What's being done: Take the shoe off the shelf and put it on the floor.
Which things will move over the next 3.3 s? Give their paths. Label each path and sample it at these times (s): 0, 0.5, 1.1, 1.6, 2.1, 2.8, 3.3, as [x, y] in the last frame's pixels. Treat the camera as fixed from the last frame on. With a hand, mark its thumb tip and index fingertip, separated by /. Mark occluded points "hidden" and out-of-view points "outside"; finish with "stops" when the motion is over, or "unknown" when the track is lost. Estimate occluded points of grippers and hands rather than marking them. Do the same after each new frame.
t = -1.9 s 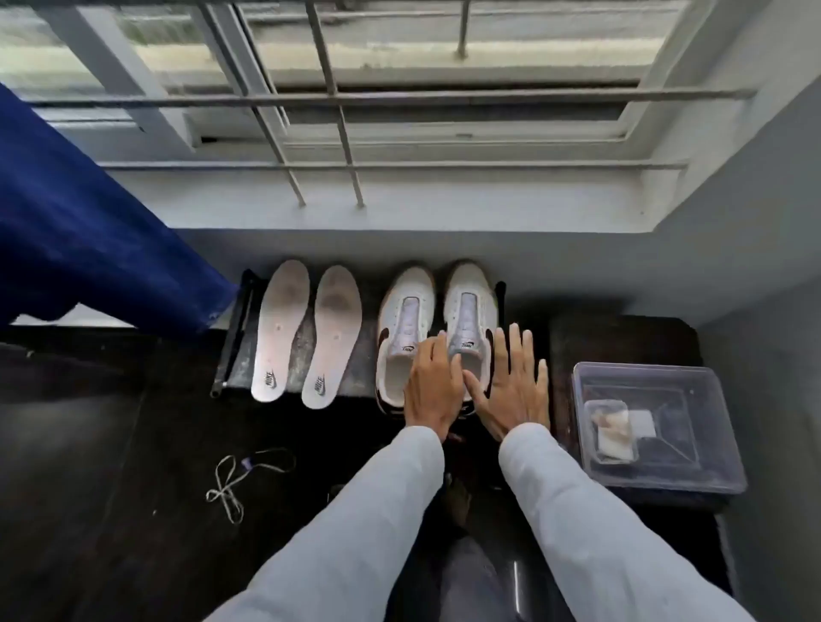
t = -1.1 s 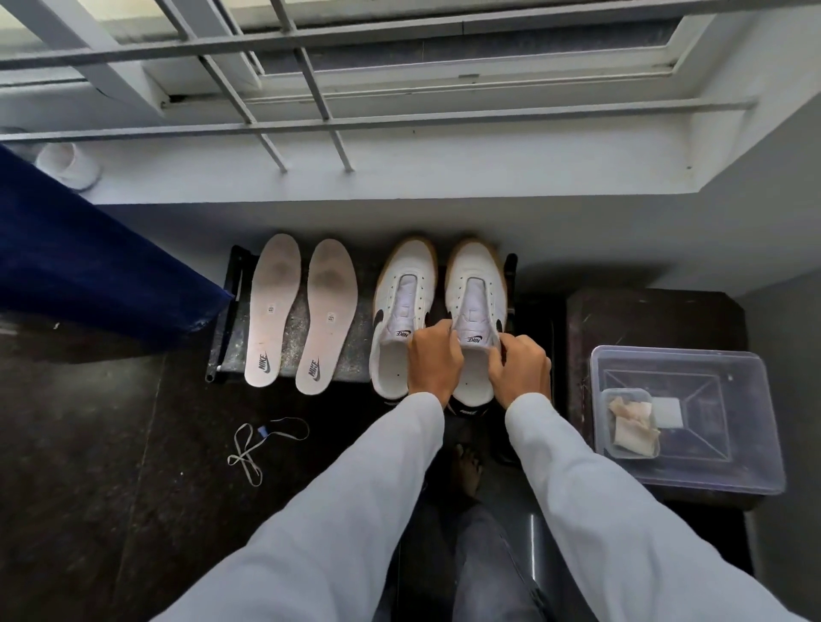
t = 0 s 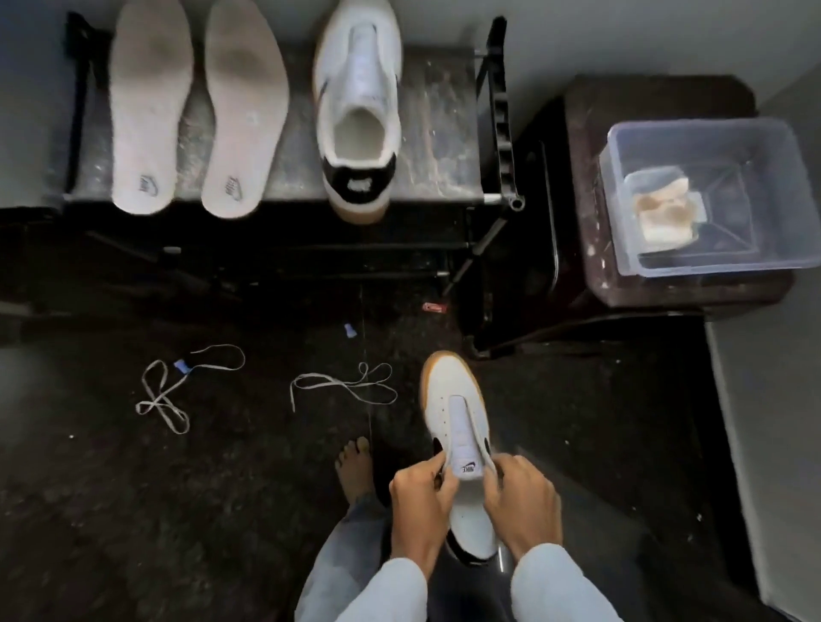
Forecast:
white sneaker with gum sole: [460, 446] [460, 412] [456, 401] [442, 397] stops
white sneaker with gum sole: [358, 103] [358, 103] [358, 103] [358, 103] [358, 103] [362, 104] [422, 197]
left hand: [458, 463]/[458, 464] [456, 422]/[453, 431] [454, 422]/[450, 419] [430, 411]/[417, 372] [333, 198]/[315, 149] [329, 85]/[322, 101] [382, 201]/[382, 212]
right hand: [490, 465]/[489, 468] [480, 424]/[479, 428] [466, 419]/[468, 417] [439, 420]/[456, 372] [366, 238]/[411, 167] [354, 93]/[388, 63] [446, 193]/[456, 187]

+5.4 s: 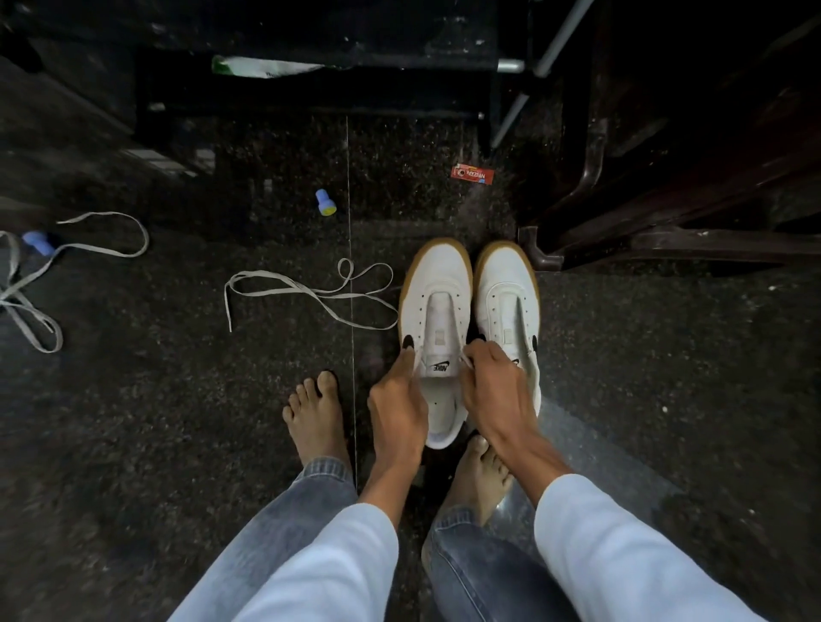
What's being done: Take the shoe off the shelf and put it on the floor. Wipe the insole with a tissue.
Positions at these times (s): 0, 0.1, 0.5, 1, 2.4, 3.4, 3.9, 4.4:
right hand: [475, 366]/[468, 362] [473, 358]/[465, 356] [479, 352]/[476, 344] [460, 356]/[474, 312] unknown

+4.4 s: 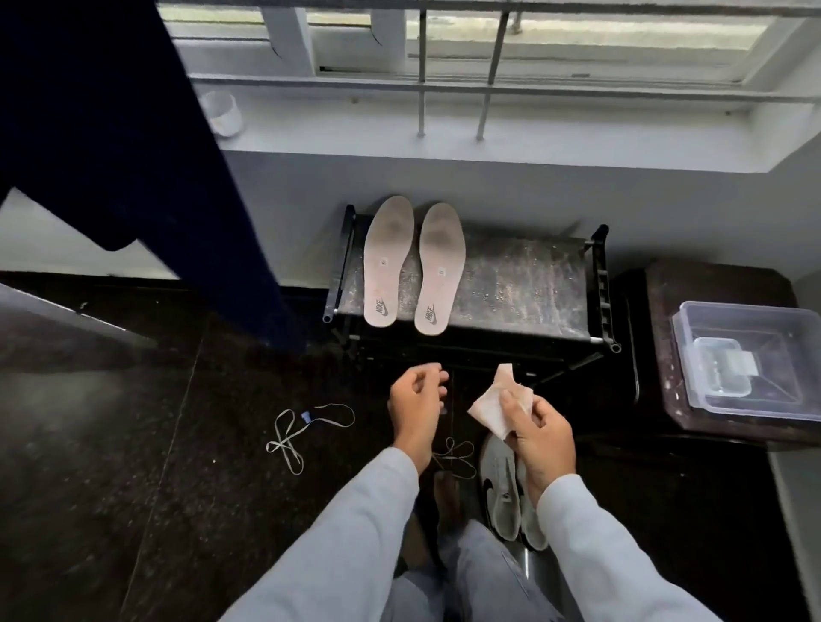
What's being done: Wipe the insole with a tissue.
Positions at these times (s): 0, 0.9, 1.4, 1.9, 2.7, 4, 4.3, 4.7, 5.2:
crumpled tissue: [500, 401] [520, 366] [457, 304] [479, 238] [459, 266] [475, 270] [531, 209] [475, 268] [483, 245]
pale pink Nike insole: [440, 268] [441, 269] [467, 274] [473, 273] [470, 286] [462, 306] [469, 298] [461, 306] [462, 293]
left hand: [434, 369]/[443, 365] [423, 279]/[436, 283] [451, 283]/[456, 274] [454, 277]/[463, 265] [447, 285]/[456, 275] [444, 301]/[451, 287] [444, 301]/[450, 289] [444, 301]/[453, 287] [441, 296]/[446, 283]
right hand: [501, 394]/[499, 399] [525, 358]/[521, 364] [471, 313]/[463, 298] [495, 242]/[485, 232] [487, 275]/[458, 260] [501, 275]/[469, 262] [541, 217]/[532, 197] [492, 270]/[465, 257] [495, 245]/[483, 230]

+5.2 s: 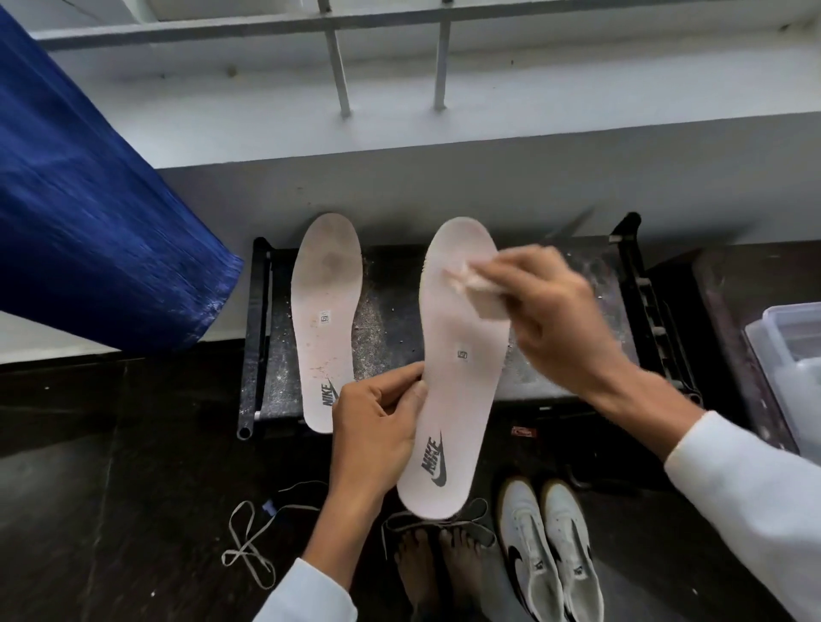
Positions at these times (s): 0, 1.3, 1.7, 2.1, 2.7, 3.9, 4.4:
crumpled tissue: [480, 289] [539, 250] [527, 327] [509, 354] [499, 382] [516, 307] [521, 363]
pale pink Nike insole: [455, 365] [421, 327] [408, 312] stops
pale pink Nike insole: [325, 321] [325, 321] [325, 321] [325, 321] [323, 319] [514, 340] [530, 348]
left hand: [422, 384]/[427, 359] [394, 347]/[395, 327] [385, 330]/[380, 321] [293, 331]/[285, 321] [290, 330]/[293, 327] [471, 333]/[479, 319] [488, 340]/[492, 322]
right hand: [502, 287]/[476, 261] [556, 255]/[545, 228] [547, 341]/[527, 306] [524, 364]/[506, 332] [514, 390]/[495, 359] [568, 300]/[523, 296] [565, 374]/[515, 359]

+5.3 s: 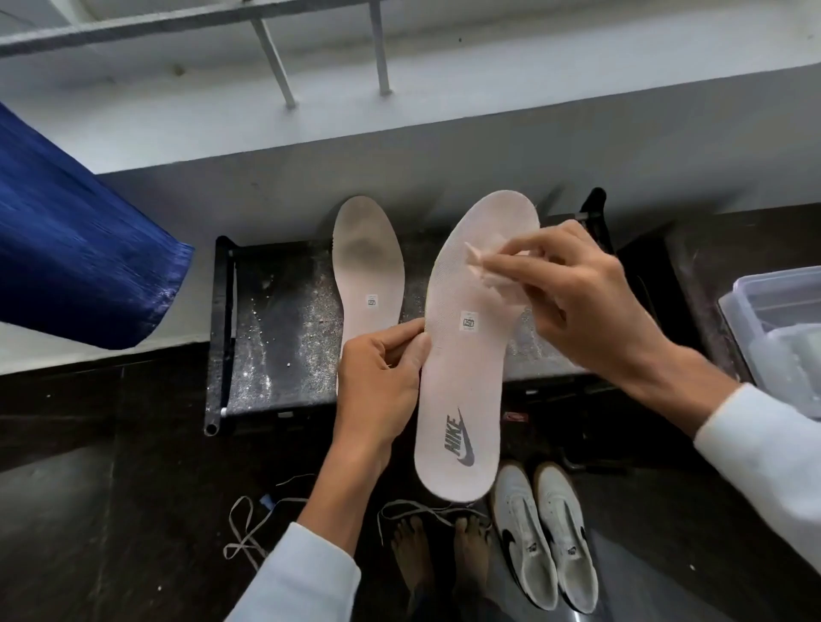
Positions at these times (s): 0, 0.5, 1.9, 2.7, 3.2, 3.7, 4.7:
crumpled tissue: [494, 272] [449, 311] [488, 263] [519, 236] [452, 319] [430, 339] [440, 459]
pale pink Nike insole: [470, 341] [464, 367] [432, 390] [418, 389] [418, 392] [430, 365] [279, 327]
left hand: [427, 336]/[434, 317] [426, 348]/[433, 335] [389, 374]/[391, 355] [372, 381]/[375, 361] [377, 379]/[382, 358] [386, 359]/[388, 340] [243, 340]/[233, 326]
right hand: [526, 276]/[485, 255] [476, 315]/[451, 316] [536, 284]/[475, 258] [541, 248]/[508, 226] [498, 314]/[448, 300] [435, 346]/[421, 328] [454, 466]/[423, 448]

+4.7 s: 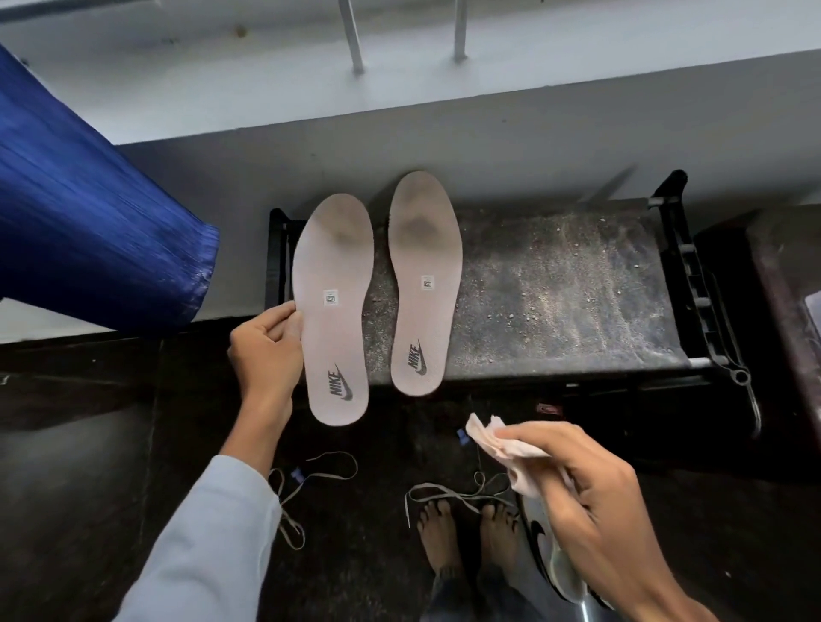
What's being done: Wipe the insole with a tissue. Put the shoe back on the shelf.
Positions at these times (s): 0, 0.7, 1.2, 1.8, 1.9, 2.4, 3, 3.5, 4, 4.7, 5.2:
white sneaker with gum sole: [601, 525] [601, 525] [601, 525] [601, 525] [601, 525] [601, 525] [601, 525] [601, 525] [601, 525] [606, 523] [631, 548]
crumpled tissue: [505, 450] [502, 430] [551, 457] outside outside outside outside outside outside hidden hidden
pale pink Nike insole: [332, 305] [346, 288] [346, 288] [346, 288] [346, 288] [346, 288] [346, 288] [346, 288] hidden hidden hidden
left hand: [300, 316]/[289, 301] [340, 356]/[339, 341] [582, 479]/[526, 416] outside outside outside outside outside/[688, 576] outside/[631, 598] [622, 561]/[603, 534] [635, 582]/[626, 554]
right hand: [525, 459]/[497, 438] [510, 431]/[503, 410] [561, 469]/[573, 456] outside outside outside outside outside/[796, 583] outside/[668, 589] [621, 560]/[619, 535] [655, 590]/[650, 581]

